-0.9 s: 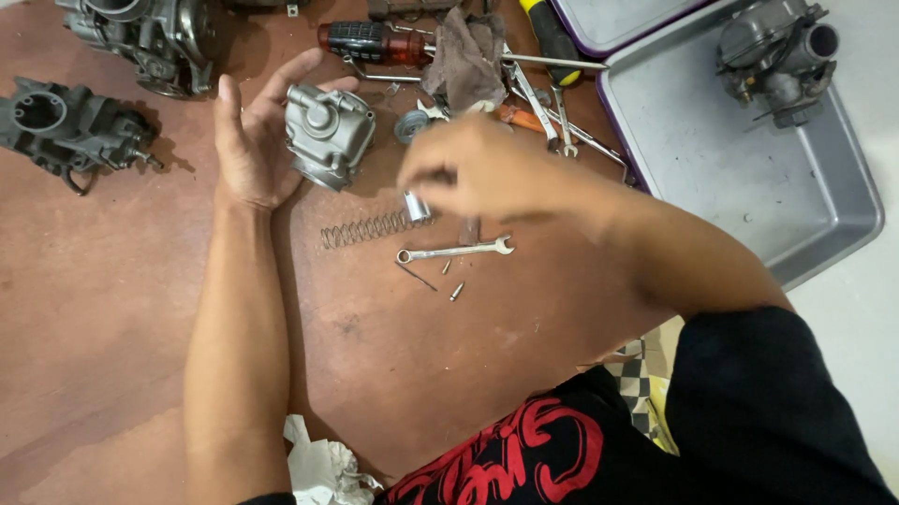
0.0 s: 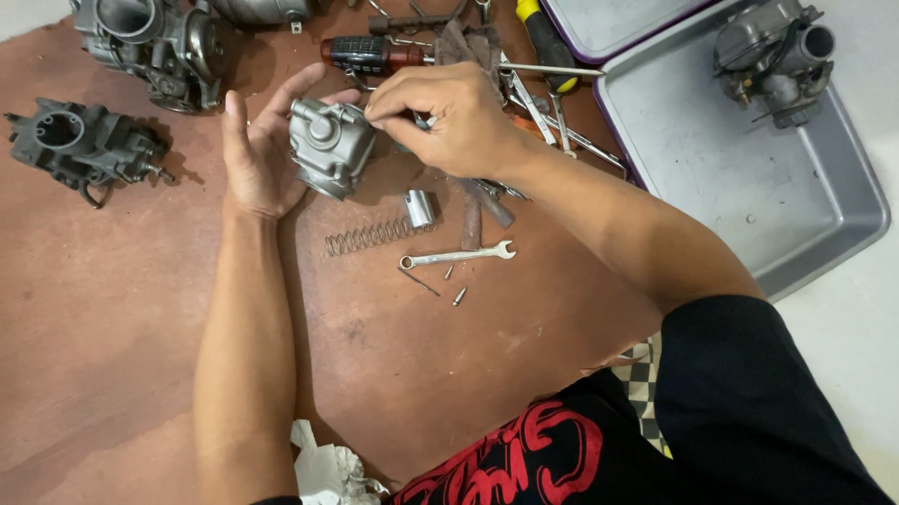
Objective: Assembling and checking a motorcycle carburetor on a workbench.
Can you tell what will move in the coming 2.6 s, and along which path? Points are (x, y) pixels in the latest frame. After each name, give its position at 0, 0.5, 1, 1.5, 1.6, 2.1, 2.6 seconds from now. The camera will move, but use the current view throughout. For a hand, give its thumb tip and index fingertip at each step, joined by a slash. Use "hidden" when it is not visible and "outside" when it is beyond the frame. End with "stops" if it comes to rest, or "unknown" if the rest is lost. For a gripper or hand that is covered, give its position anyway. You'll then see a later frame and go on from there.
small dark-handled screwdriver: hidden hidden (449, 153) (449, 153) (449, 153) (447, 147) (451, 126)
left hand: (230, 99)/(319, 63) (227, 103)/(317, 64) (224, 101)/(315, 68) (220, 103)/(313, 66) (220, 102)/(310, 65) (251, 125)/(311, 62) (222, 113)/(306, 62)
right hand: (379, 123)/(373, 120) (392, 110)/(368, 115) (463, 118)/(452, 112) (478, 191)/(517, 167) (462, 178)/(496, 143) (453, 151)/(471, 135) (460, 144)/(438, 100)

